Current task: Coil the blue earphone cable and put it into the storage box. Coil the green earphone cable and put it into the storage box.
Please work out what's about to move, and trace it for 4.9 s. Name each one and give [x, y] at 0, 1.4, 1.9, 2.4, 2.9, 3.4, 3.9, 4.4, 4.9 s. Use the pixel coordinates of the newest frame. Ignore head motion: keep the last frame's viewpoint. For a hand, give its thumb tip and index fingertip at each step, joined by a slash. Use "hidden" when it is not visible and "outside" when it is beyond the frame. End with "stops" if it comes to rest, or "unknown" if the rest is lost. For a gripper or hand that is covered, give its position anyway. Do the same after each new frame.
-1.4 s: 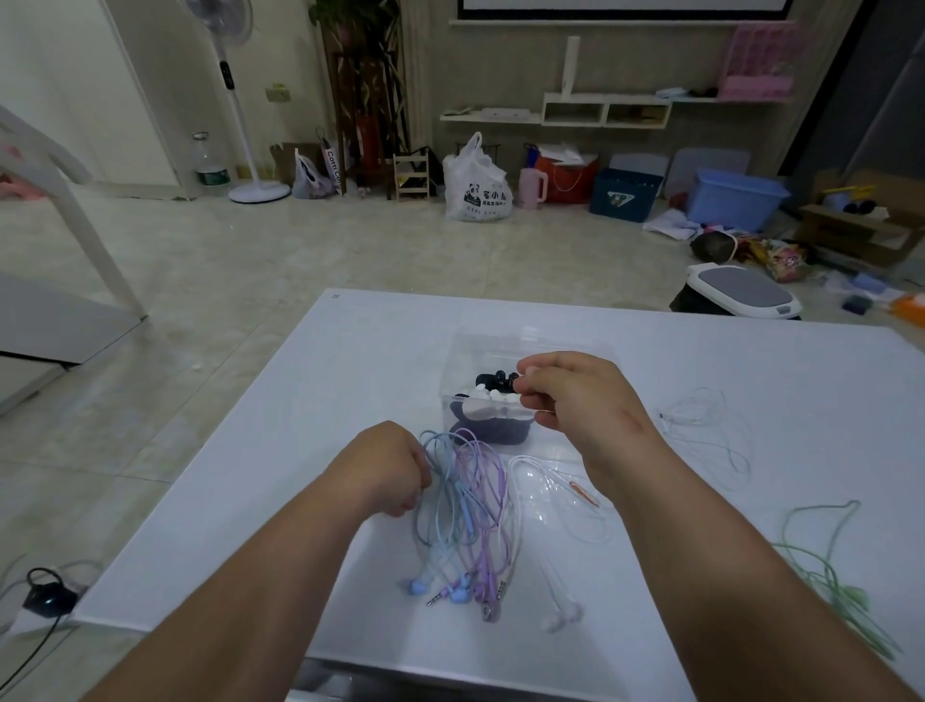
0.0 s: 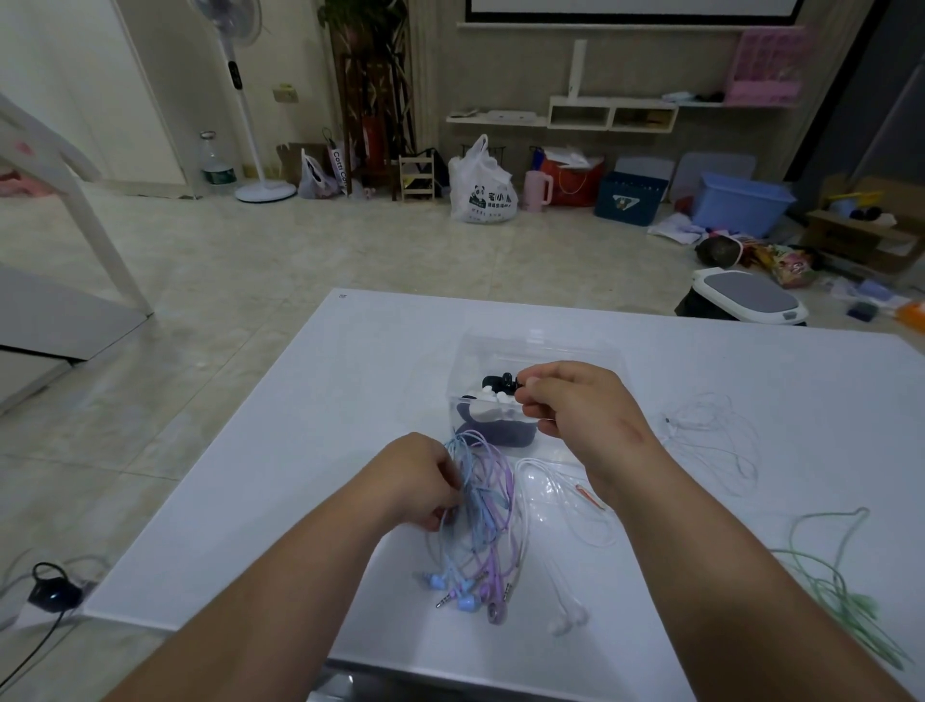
green earphone cable: [838, 586] [838, 586] [841, 607] [860, 619] [874, 493] [524, 417] [235, 371] [192, 421] [258, 414]
blue earphone cable: [460, 521] [441, 509] stops
left hand: [450, 497]/[454, 496] [608, 466]/[609, 460] [745, 606]/[722, 508] [680, 540]/[693, 535] [667, 521]/[699, 427] [522, 454]/[533, 398] [361, 383]/[358, 388] [289, 365]/[303, 362] [309, 408]/[300, 393]
right hand: [532, 387]/[517, 379] [665, 445]/[650, 446] [765, 625]/[764, 527] [757, 563]/[742, 546] [714, 419]/[734, 411] [539, 357]/[560, 343] [401, 373]/[408, 366] [351, 414]/[351, 404] [402, 390]/[392, 394]

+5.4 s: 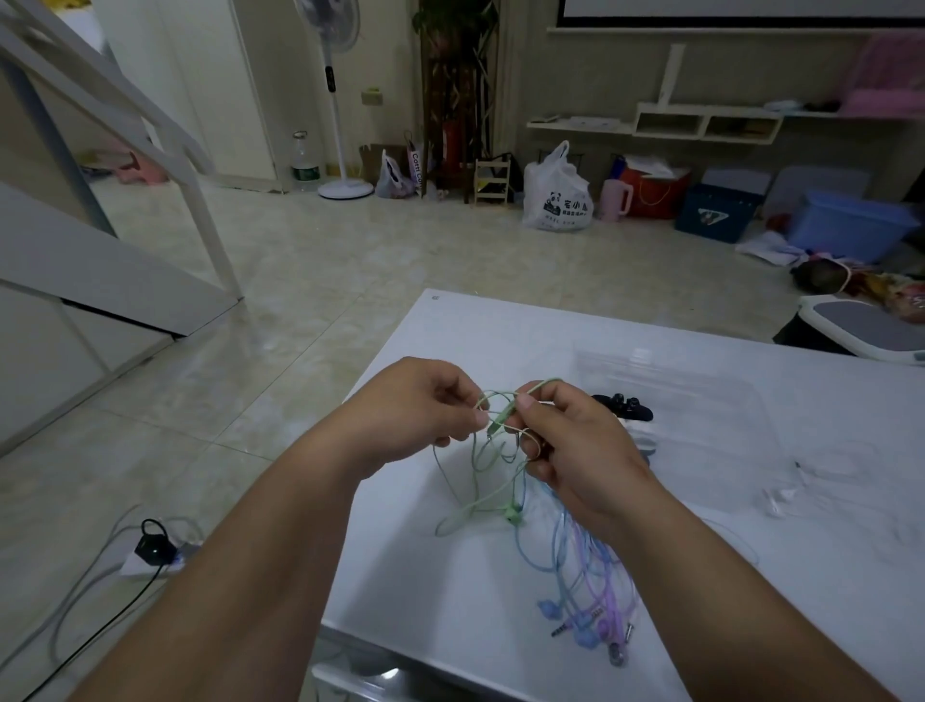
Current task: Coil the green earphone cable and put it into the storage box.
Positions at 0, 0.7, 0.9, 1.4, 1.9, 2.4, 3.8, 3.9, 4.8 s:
green earphone cable: [491, 446] [463, 412] [476, 406] [484, 436] [490, 429] [473, 444] [502, 418] [500, 413] [502, 409]
left hand: [482, 422]/[478, 413] [436, 351]/[429, 383] [413, 326]/[403, 364] [436, 384]/[449, 376] [486, 365]/[489, 380] [480, 358]/[488, 368] [407, 313]/[422, 350] [424, 317]/[440, 341] [444, 336]/[446, 348]
right hand: [518, 399]/[512, 404] [533, 402]/[526, 408] [575, 387]/[564, 389] [543, 379]/[533, 388] [556, 386]/[528, 380] [490, 419]/[499, 413] [578, 357]/[559, 353] [583, 336]/[556, 341] [558, 332]/[538, 370]

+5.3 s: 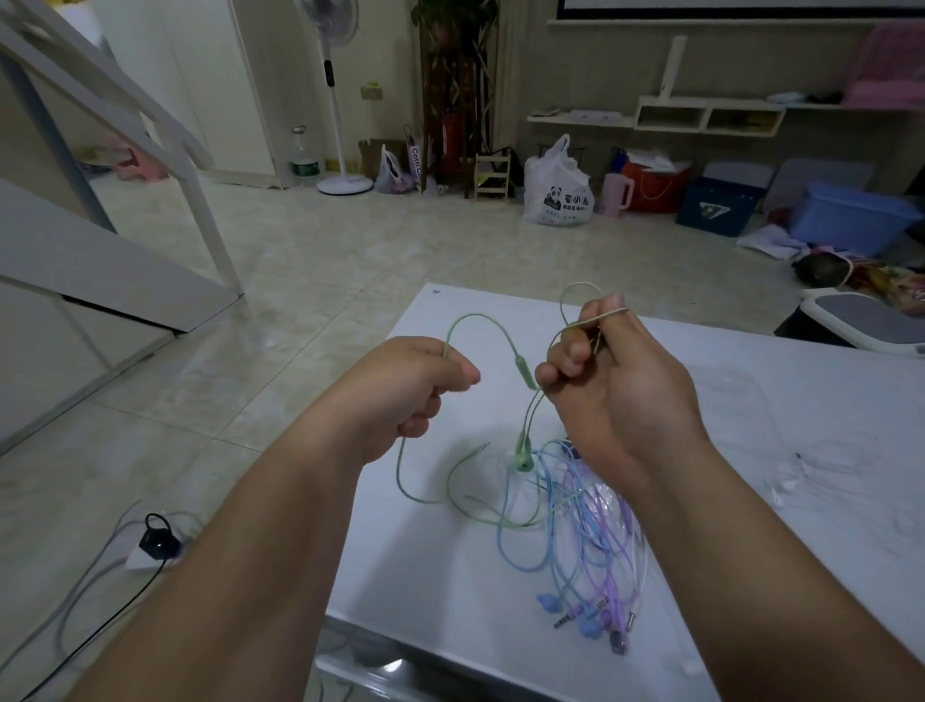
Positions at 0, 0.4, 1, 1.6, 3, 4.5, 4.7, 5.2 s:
green earphone cable: [520, 412] [501, 401] [459, 377] [514, 399] [492, 395] [512, 357] [508, 340] [501, 349]
left hand: [458, 378]/[470, 382] [460, 310]/[491, 340] [341, 272]/[379, 294] [427, 301]/[413, 318] [433, 341]/[453, 304] [480, 324]/[477, 347] [467, 307]/[467, 329] [439, 282]/[446, 304]
right hand: [604, 293]/[588, 321] [536, 365]/[522, 369] [520, 371]/[522, 407] [546, 331]/[531, 371] [549, 346]/[537, 366] [579, 444]/[536, 415] [566, 411]/[537, 398] [559, 355]/[543, 342]

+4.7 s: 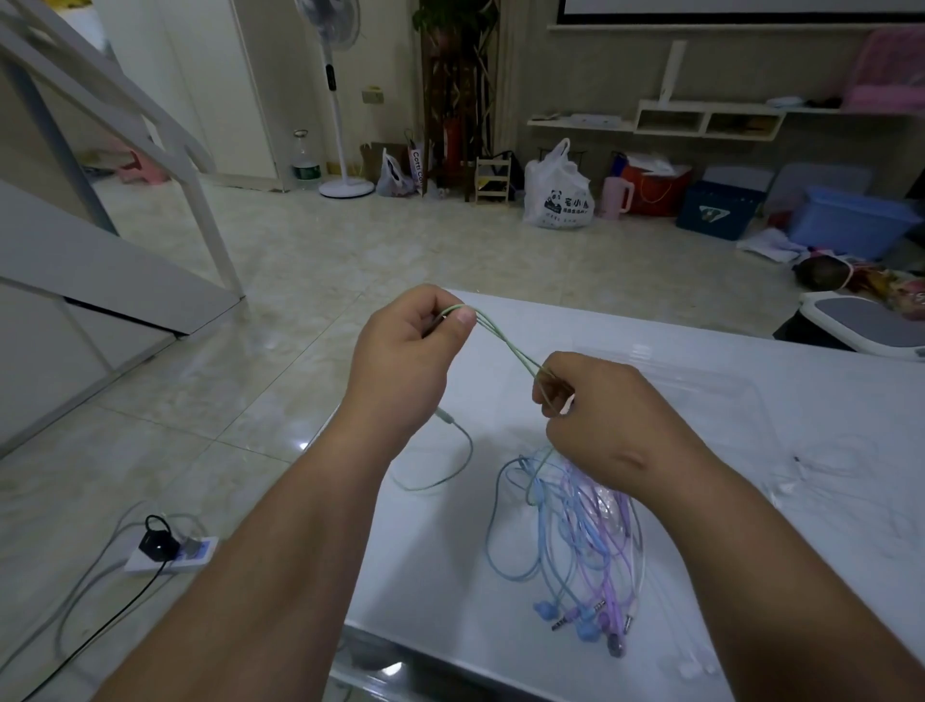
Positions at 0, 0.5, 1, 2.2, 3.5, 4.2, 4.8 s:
green earphone cable: [506, 343] [498, 351] [482, 347] [464, 361] [465, 358] [441, 388] [415, 382]
left hand: [465, 310]/[465, 332] [437, 285]/[444, 307] [412, 269]/[423, 291] [362, 263]/[377, 282] [362, 268]/[375, 286] [372, 271]/[387, 287] [393, 264]/[405, 282]
right hand: [563, 413]/[534, 401] [557, 357]/[540, 345] [548, 398]/[533, 399] [520, 448]/[521, 424] [539, 396]/[537, 393] [492, 477]/[473, 472] [508, 448]/[483, 412]

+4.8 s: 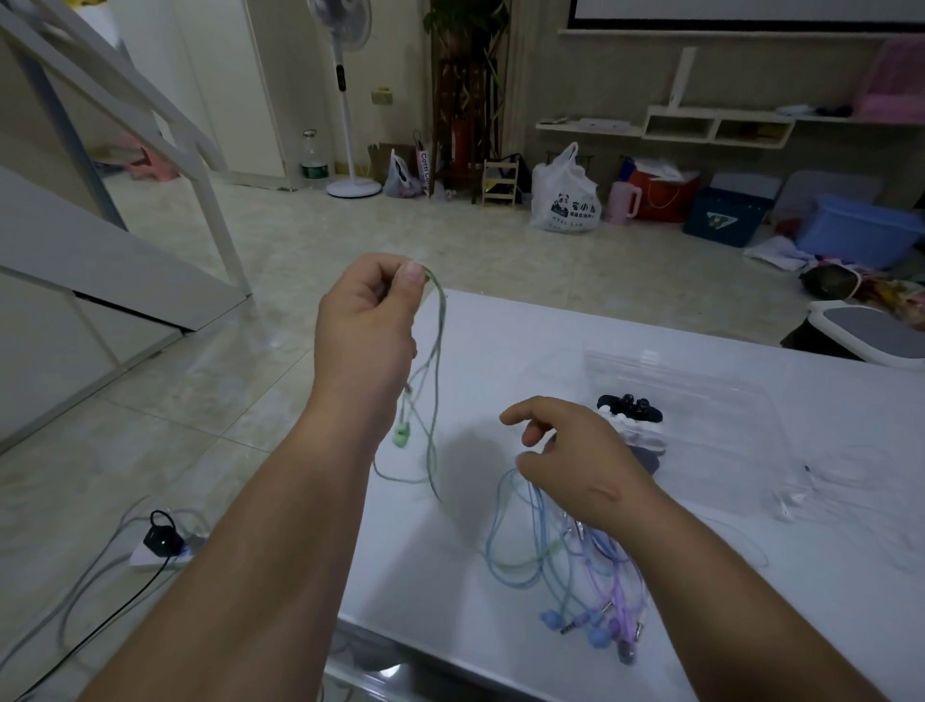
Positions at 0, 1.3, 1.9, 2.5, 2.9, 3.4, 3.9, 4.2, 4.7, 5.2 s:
green earphone cable: [431, 384] [475, 347] [502, 394] [532, 359] [523, 369] [504, 374] [515, 385] [486, 341] [486, 375] [481, 363]
left hand: [411, 266]/[423, 284] [341, 287]/[357, 295] [447, 405]/[494, 373] [527, 380]/[501, 354] [488, 362]/[511, 346] [420, 356]/[444, 341] [441, 396]/[460, 408] [462, 365]/[476, 370] [429, 301]/[448, 306] [404, 297]/[414, 306]
right hand: [520, 452]/[495, 415] [563, 359]/[549, 370] [570, 343]/[550, 362] [570, 343]/[548, 362] [562, 365]/[548, 382] [575, 378]/[564, 412] [630, 338]/[610, 361] [594, 357]/[577, 380] [492, 416]/[493, 436] [522, 426]/[526, 445]

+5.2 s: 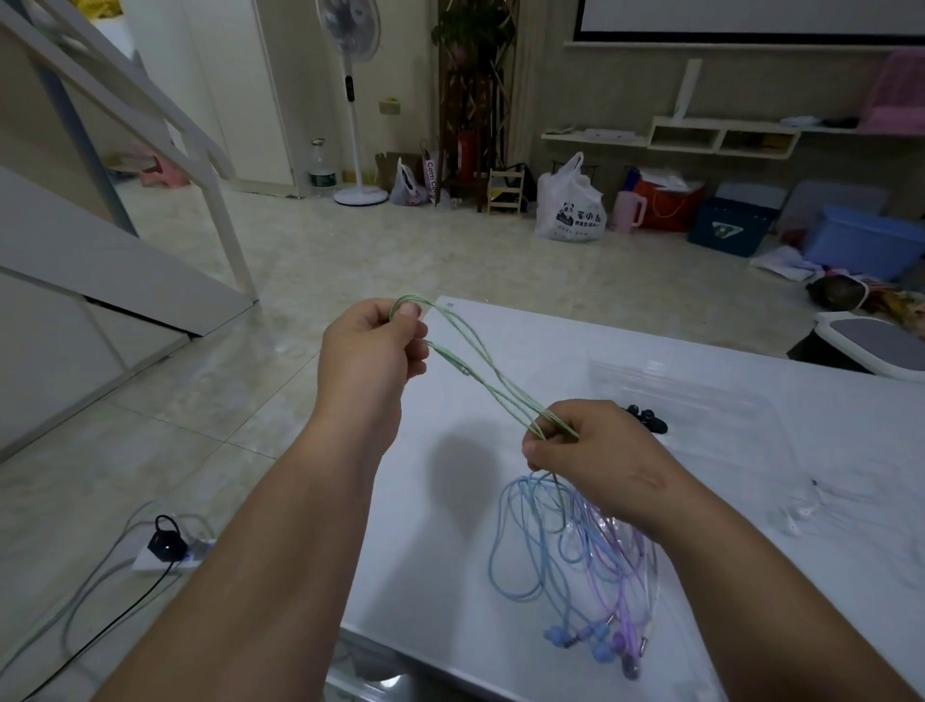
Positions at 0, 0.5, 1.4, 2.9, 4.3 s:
green earphone cable: [486, 373] [482, 382] [488, 370] [514, 398] [478, 374]
left hand: [410, 307]/[419, 316] [405, 330]/[413, 332] [372, 310]/[386, 308] [466, 328]/[433, 382] [379, 275]/[422, 279]
right hand: [526, 437]/[530, 456] [534, 425]/[579, 454] [582, 415]/[563, 434] [594, 392]/[618, 420] [547, 422]/[536, 459]

